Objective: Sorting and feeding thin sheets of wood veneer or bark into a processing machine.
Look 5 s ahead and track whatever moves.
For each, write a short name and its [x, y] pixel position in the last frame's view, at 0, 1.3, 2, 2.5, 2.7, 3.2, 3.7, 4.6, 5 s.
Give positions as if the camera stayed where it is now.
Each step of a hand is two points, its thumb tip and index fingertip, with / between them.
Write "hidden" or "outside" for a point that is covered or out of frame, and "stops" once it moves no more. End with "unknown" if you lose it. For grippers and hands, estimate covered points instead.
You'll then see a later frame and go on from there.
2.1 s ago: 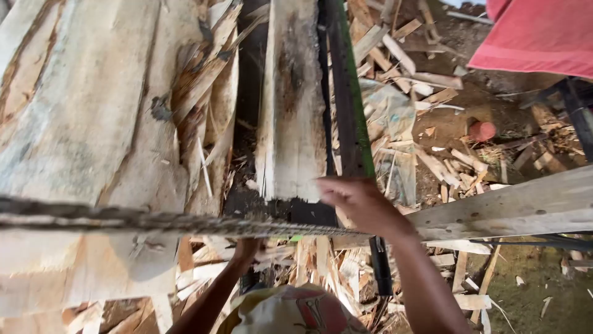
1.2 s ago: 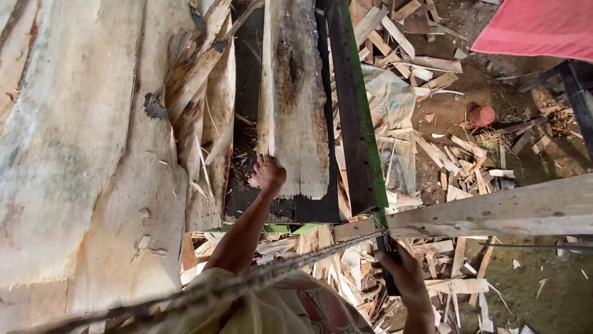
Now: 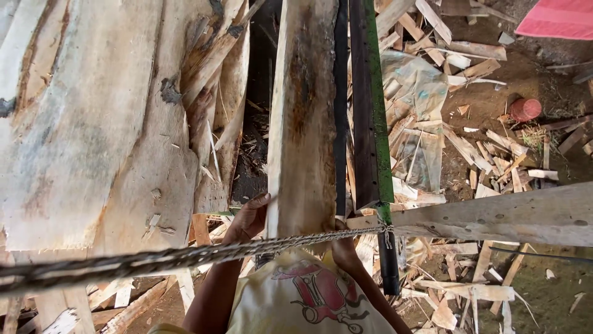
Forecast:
narrow veneer strips with dark brown knot: [306, 102] [274, 127] [264, 113] [269, 118] [274, 107] [280, 100] [285, 88] [293, 93] [292, 104]
green cutter blade lever with black handle: [371, 111] [354, 117] [335, 121] [328, 125] [336, 125] [333, 124] [332, 117] [358, 119] [358, 119]
left hand: [269, 195]/[279, 191] [268, 194]/[273, 200] [272, 173]/[275, 177] [279, 179]/[278, 178] [281, 163]/[284, 162] [286, 152]/[283, 149] [287, 148]/[281, 144] [274, 175]/[279, 177] [280, 192]/[266, 171]
right hand: [332, 231]/[325, 224] [366, 253]/[368, 236] [364, 252]/[367, 240] [346, 250]/[353, 241] [364, 250]/[374, 237] [357, 248]/[368, 243] [358, 246]/[368, 245] [365, 241]/[352, 242] [310, 223]/[324, 216]

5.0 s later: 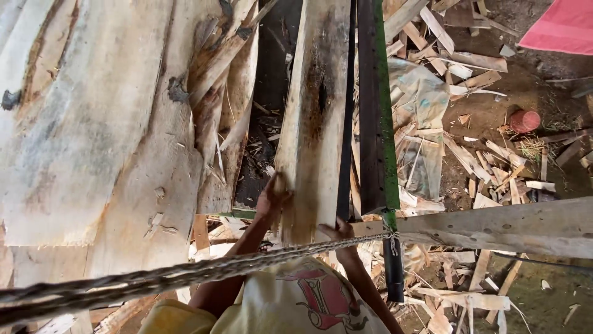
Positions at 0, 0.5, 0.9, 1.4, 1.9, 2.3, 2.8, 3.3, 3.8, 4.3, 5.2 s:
narrow veneer strips with dark brown knot: [318, 107] [341, 89] [314, 111] [315, 117] [317, 122] [326, 115] [317, 115] [317, 107] [319, 103] [319, 86] [311, 96]
green cutter blade lever with black handle: [376, 116] [376, 116] [376, 116] [376, 116] [376, 116] [371, 123] [356, 121] [347, 117] [347, 115] [348, 105] [381, 127]
left hand: [292, 193]/[278, 172] [346, 218]/[357, 197] [281, 186]/[294, 188] [288, 208]/[293, 207] [287, 201]/[296, 204] [303, 195]/[304, 196] [295, 204]/[303, 197] [295, 185]/[301, 185] [303, 178]/[299, 176] [308, 145]/[305, 143] [296, 167]/[301, 165]
right hand: [320, 224]/[333, 218] [311, 228]/[318, 208] [296, 238]/[308, 213] [329, 234]/[334, 218] [342, 224]/[337, 220] [387, 239]/[376, 238] [376, 245]/[382, 237] [368, 241]/[374, 234] [359, 241]/[366, 242] [364, 234]/[371, 233] [380, 229]/[361, 228]

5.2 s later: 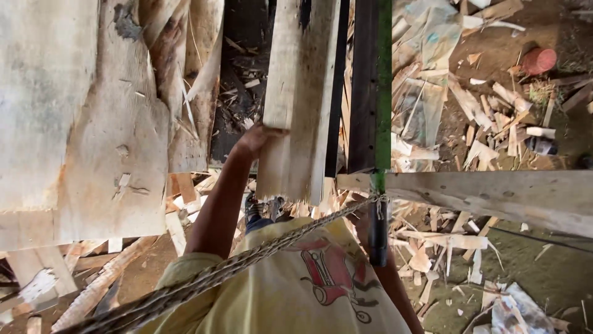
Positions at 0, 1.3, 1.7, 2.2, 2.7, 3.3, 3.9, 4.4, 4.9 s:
narrow veneer strips with dark brown knot: [302, 46] [307, 67] [301, 65] [292, 70] [192, 88] [197, 84] [193, 85] [188, 96] [183, 95]
green cutter blade lever with black handle: [371, 79] [371, 79] [371, 79] [371, 79] [400, 101] [379, 103] [373, 106] [407, 102] [376, 104]
left hand: [284, 132]/[290, 129] [305, 100]/[315, 102] [279, 64]/[284, 63] [288, 79]/[289, 73] [221, 101]/[224, 101] [223, 103]/[213, 105] [224, 106]/[229, 110] [202, 131]/[207, 123] [206, 124]/[216, 107]
right hand: [373, 203]/[353, 200] [301, 227]/[299, 181] [320, 220]/[314, 190] [341, 206]/[330, 185] [420, 202]/[390, 195] [363, 214]/[373, 207] [363, 215]/[373, 207] [412, 225]/[426, 226] [359, 224]/[368, 226]

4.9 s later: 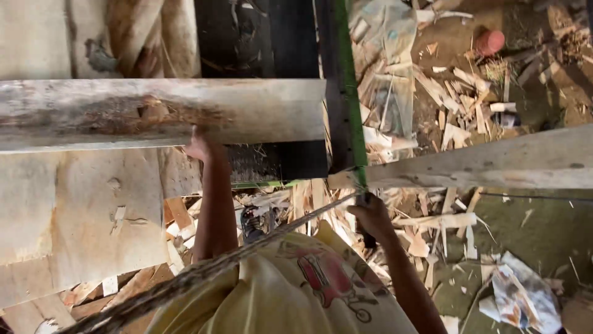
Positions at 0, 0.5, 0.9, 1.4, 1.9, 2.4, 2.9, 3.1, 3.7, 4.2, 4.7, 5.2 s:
narrow veneer strips with dark brown knot: [153, 113] [122, 165] [124, 163] [102, 168] [105, 174] [126, 167] [128, 163] [119, 161] [37, 189] outside outside outside
green cutter blade lever with black handle: [341, 83] [252, 60] stops
left hand: [182, 138]/[189, 121] [152, 186]/[164, 166] [168, 197]/[171, 192] [145, 218]/[155, 201] [155, 214]/[137, 213] [95, 174]/[88, 177] [102, 173]/[93, 169] [135, 192]/[133, 187] [104, 242]/[87, 231] outside [52, 248]/[3, 253] [98, 243]/[54, 222]
right hand: [349, 205]/[358, 206] [322, 188]/[330, 179] [285, 201]/[287, 184] [258, 212]/[248, 199] [250, 222]/[236, 201] [272, 213]/[259, 196] [262, 223]/[251, 206] [256, 224]/[247, 203] [224, 242]/[208, 220] outside [73, 238]/[40, 221] [173, 221]/[165, 203]

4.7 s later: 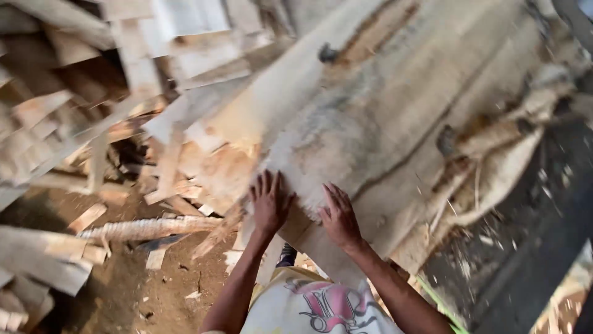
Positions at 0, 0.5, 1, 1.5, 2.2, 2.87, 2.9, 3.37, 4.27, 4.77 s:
wide pale veneer sheet with gray stain: [389, 102] [389, 102] [389, 102] [374, 123] [392, 122] [478, 173] [479, 174] [462, 180] [453, 241] [452, 262]
left hand: [294, 196]/[276, 171] [318, 224]/[316, 187] [312, 192]/[305, 169] [272, 164]/[250, 158] [295, 180]/[295, 175] [400, 297]/[415, 275] [398, 297]/[413, 273] [356, 179]/[354, 157] [344, 169]/[342, 149] [338, 162]/[337, 140]
right hand: [320, 211]/[326, 186] [359, 261]/[368, 245] [341, 241]/[344, 228] [334, 213]/[339, 201] [342, 213]/[351, 204] [426, 286]/[429, 282] [425, 286]/[431, 282] [420, 291]/[430, 307] outside unknown

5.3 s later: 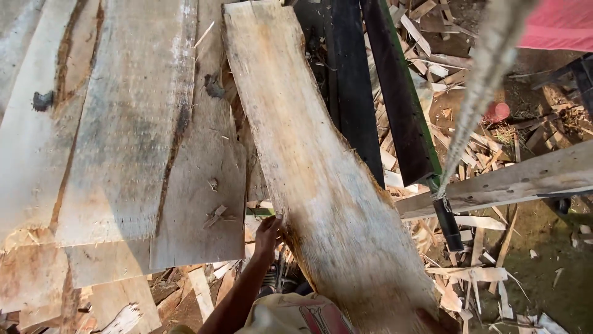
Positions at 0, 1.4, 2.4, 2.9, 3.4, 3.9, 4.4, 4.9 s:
wide pale veneer sheet with gray stain: [310, 158] [351, 107] [337, 107] [345, 109] [345, 109] [339, 102] stops
green cutter blade lever with black handle: [403, 102] [403, 102] [403, 102] [415, 98] [414, 102] [414, 93] [412, 95] [409, 99]
left hand: [280, 217]/[275, 215] [381, 67]/[377, 70] [298, 211]/[296, 207] [322, 207]/[327, 206] [329, 200]/[326, 198] [324, 178]/[321, 177] [325, 182]/[322, 179] [323, 175]/[324, 174]
right hand: [424, 312]/[425, 302] [345, 236]/[336, 236] [370, 217]/[365, 212] [459, 201]/[444, 203] [447, 207]/[448, 199] [454, 196]/[454, 187] [449, 197]/[451, 191] [446, 196]/[448, 190]

